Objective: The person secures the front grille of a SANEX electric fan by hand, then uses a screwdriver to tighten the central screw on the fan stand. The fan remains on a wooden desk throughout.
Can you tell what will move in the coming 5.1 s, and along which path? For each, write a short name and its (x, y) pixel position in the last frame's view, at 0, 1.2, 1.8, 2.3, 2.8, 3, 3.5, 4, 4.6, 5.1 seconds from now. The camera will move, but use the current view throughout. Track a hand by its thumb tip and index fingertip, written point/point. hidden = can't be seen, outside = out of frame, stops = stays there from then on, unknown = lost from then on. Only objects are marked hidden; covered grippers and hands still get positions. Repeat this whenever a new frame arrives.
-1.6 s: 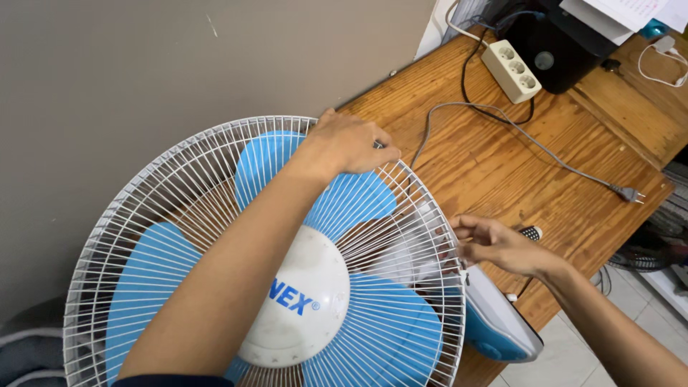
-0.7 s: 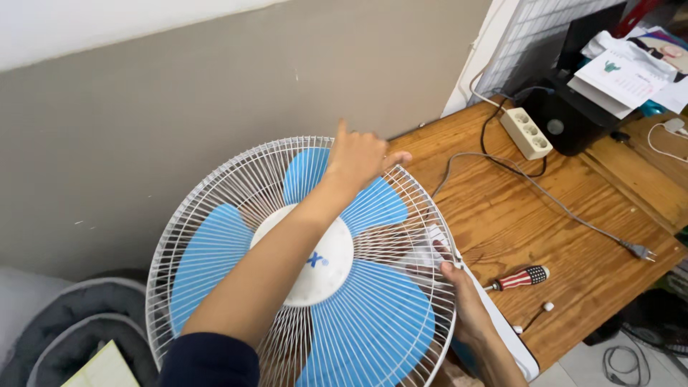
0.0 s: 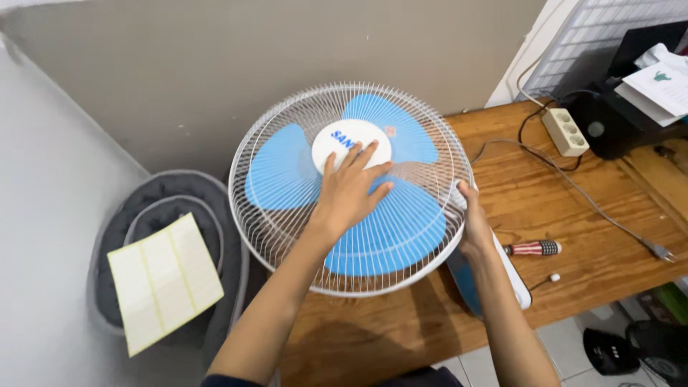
white and blue SANEX electric fan: (360, 199) (372, 205) (383, 200) (389, 201) (392, 200) (392, 201) (389, 201) (388, 201) (384, 204) (386, 197)
left hand: (390, 187)/(389, 166) (351, 270)/(288, 295) (418, 256)/(341, 285) (414, 259)/(343, 285) (415, 261)/(344, 284) (415, 262)/(343, 278) (411, 264)/(341, 279) (414, 264)/(341, 283) (433, 240)/(362, 285) (432, 238)/(356, 280)
right hand: (463, 184)/(444, 183) (461, 185)/(444, 182) (462, 191)/(440, 188) (458, 208)/(448, 192) (458, 213)/(451, 193) (457, 214)/(449, 194) (456, 215)/(447, 198) (451, 212)/(442, 202) (449, 216)/(443, 195) (482, 157)/(475, 147)

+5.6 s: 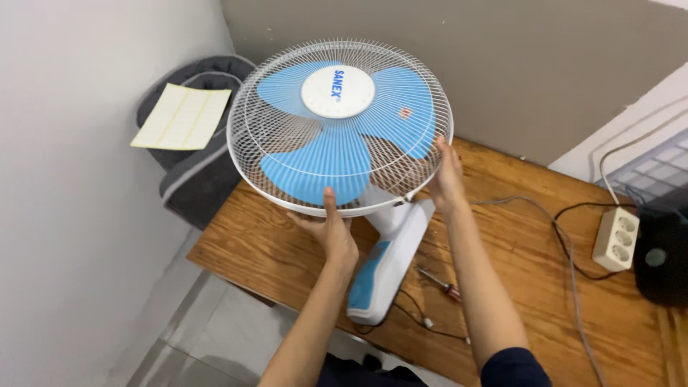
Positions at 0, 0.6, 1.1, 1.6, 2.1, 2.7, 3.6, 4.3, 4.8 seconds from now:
white and blue SANEX electric fan: (344, 145) (353, 146) (355, 155) (358, 151) (355, 143) stops
screwdriver with stars-and-stripes handle: (447, 288) (447, 288) (463, 294) (507, 245) (469, 205) (464, 184) (460, 177) stops
left hand: (332, 193)/(289, 210) (363, 183)/(306, 208) (360, 183)/(316, 203) (360, 180)/(314, 210) (365, 178)/(328, 196) (363, 179)/(326, 196) (364, 179)/(335, 191) (365, 179)/(327, 198) (363, 180)/(335, 194)
right hand: (441, 138)/(431, 138) (455, 181)/(449, 171) (474, 319)/(472, 293) (523, 256)/(513, 252) (471, 219)/(458, 213) (464, 197)/(455, 184) (460, 193)/(453, 175) (464, 185)/(456, 168) (457, 180)/(456, 162)

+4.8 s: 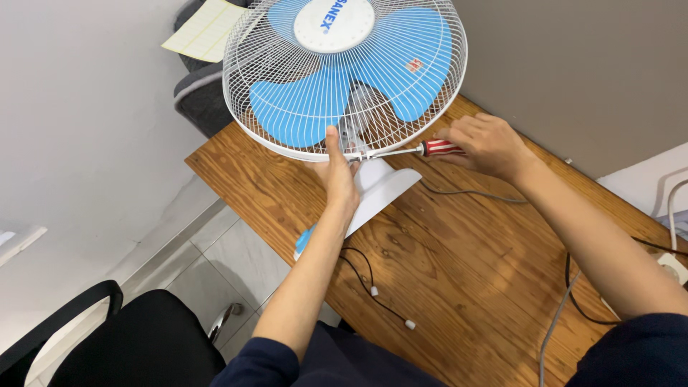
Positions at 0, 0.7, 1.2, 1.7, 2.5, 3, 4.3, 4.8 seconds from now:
screwdriver with stars-and-stripes handle: (432, 148) (431, 149) (431, 147) (432, 148) (430, 149) (429, 147) (454, 198) (429, 237)
right hand: (438, 158)/(442, 136) (440, 161)/(442, 138) (433, 161)/(452, 139) (435, 158)/(448, 142) (431, 160)/(453, 144) (427, 163)/(441, 143) (442, 208)/(463, 199) (422, 230)/(436, 231)

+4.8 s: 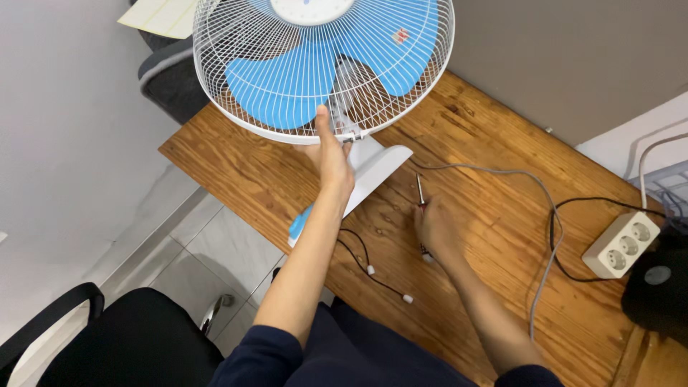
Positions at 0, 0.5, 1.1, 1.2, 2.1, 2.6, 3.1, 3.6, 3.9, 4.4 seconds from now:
white and blue SANEX electric fan: (326, 65) (323, 64) (326, 64) (327, 64) (332, 63) stops
left hand: (321, 111)/(310, 115) (322, 112)/(299, 122) (326, 116)/(304, 125) (328, 116)/(303, 125) (295, 135)/(283, 137) (294, 134)/(290, 136) (294, 136)/(284, 134) (292, 138)/(292, 139) (256, 124)/(268, 133) (247, 111)/(242, 99)
right hand: (414, 207)/(427, 206) (411, 194)/(427, 197) (405, 124)/(415, 122) (398, 107)/(393, 112) (393, 116)/(410, 108) (390, 117)/(411, 111) (393, 118)/(412, 112) (397, 120)/(416, 112) (405, 120)/(423, 112) (383, 135)/(404, 136)

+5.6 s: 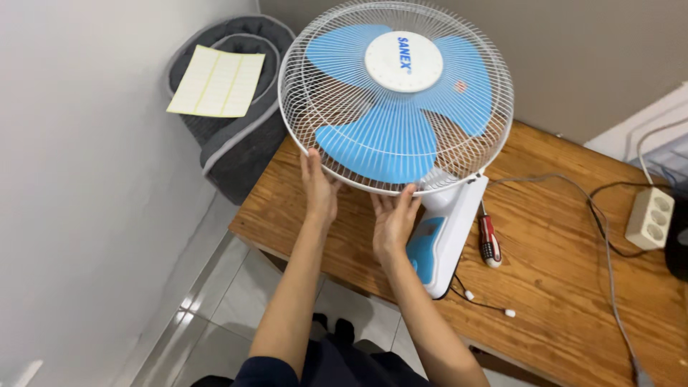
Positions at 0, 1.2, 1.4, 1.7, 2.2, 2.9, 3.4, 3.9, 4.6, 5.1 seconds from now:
white and blue SANEX electric fan: (400, 120) (392, 121) (388, 120) (383, 118) (384, 119) (387, 110) (397, 107) (400, 104) (405, 114) (405, 120)
left hand: (309, 151)/(305, 143) (287, 119)/(302, 123) (284, 99)/(295, 107) (288, 95)/(293, 97) (286, 81)/(299, 86) (292, 70)/(309, 86) (288, 73)/(305, 81) (292, 71)/(303, 84) (301, 56)/(312, 64) (318, 47)/(327, 60)
right hand: (413, 188)/(413, 176) (313, 155)/(323, 158) (315, 155)/(325, 161) (304, 146)/(313, 148) (287, 143)/(292, 149) (284, 58)/(287, 53) (292, 52)/(309, 55) (295, 55)/(312, 60) (329, 27)/(342, 31) (332, 36)/(339, 43)

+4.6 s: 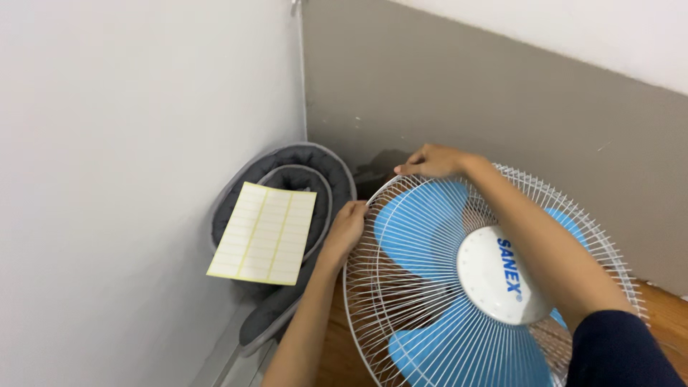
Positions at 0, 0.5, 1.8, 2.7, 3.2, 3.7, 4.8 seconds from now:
white and blue SANEX electric fan: (495, 296) (489, 294) (478, 297) (487, 304) (484, 304) (474, 295) (473, 297)
left hand: (361, 204)/(370, 207) (378, 186)/(385, 195) (418, 171)/(416, 178) (498, 168)/(477, 184) (499, 171)/(487, 178) (572, 182)/(547, 195) (625, 264)/(618, 235)
right hand: (397, 173)/(407, 169) (396, 176)/(400, 177) (482, 163)/(483, 171) (530, 178)/(532, 189) (563, 180)/(547, 197) (600, 226)/(581, 242) (637, 302)/(605, 301)

